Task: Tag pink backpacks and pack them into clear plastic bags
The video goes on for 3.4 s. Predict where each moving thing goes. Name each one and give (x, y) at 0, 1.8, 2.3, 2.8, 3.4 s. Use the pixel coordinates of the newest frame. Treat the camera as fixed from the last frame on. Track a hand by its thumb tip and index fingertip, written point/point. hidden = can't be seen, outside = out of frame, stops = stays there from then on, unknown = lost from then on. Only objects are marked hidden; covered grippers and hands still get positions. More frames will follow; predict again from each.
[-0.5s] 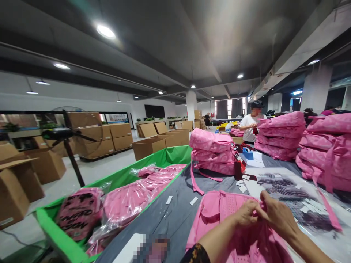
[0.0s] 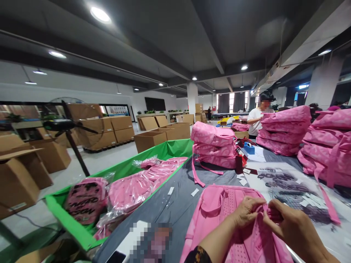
pink backpack: (233, 232) hidden hidden (243, 242) outside

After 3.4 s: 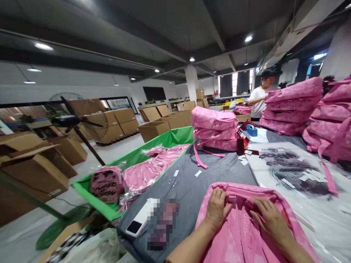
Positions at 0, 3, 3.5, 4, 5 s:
pink backpack: (244, 234) (247, 231) (233, 215) (245, 222) (240, 233)
left hand: (229, 201)/(229, 198) (250, 207)/(252, 194) (251, 203)/(250, 193) (236, 185)/(239, 180) (257, 254)/(256, 247)
right hand: (251, 207)/(249, 200) (225, 180)/(226, 181) (218, 178)/(217, 178) (228, 194)/(225, 184) outside

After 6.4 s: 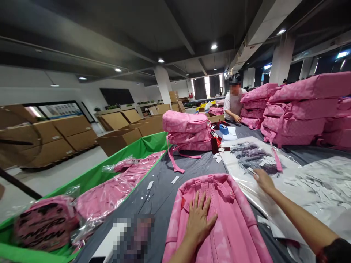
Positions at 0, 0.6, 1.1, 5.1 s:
clear plastic bag: (258, 168) (258, 169) (250, 172) hidden
left hand: (214, 216)/(210, 197) (214, 214)/(211, 196) (215, 208)/(217, 204) unknown
right hand: (253, 174)/(251, 174) (265, 177)/(271, 182) (235, 194)/(244, 193) unknown

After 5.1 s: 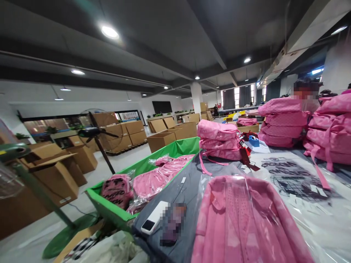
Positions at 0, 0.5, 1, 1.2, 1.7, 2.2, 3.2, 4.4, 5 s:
pink backpack: hidden hidden (238, 213) (236, 197) (236, 201) stops
clear plastic bag: hidden hidden (239, 222) (240, 220) (236, 224) (236, 219) (235, 230) stops

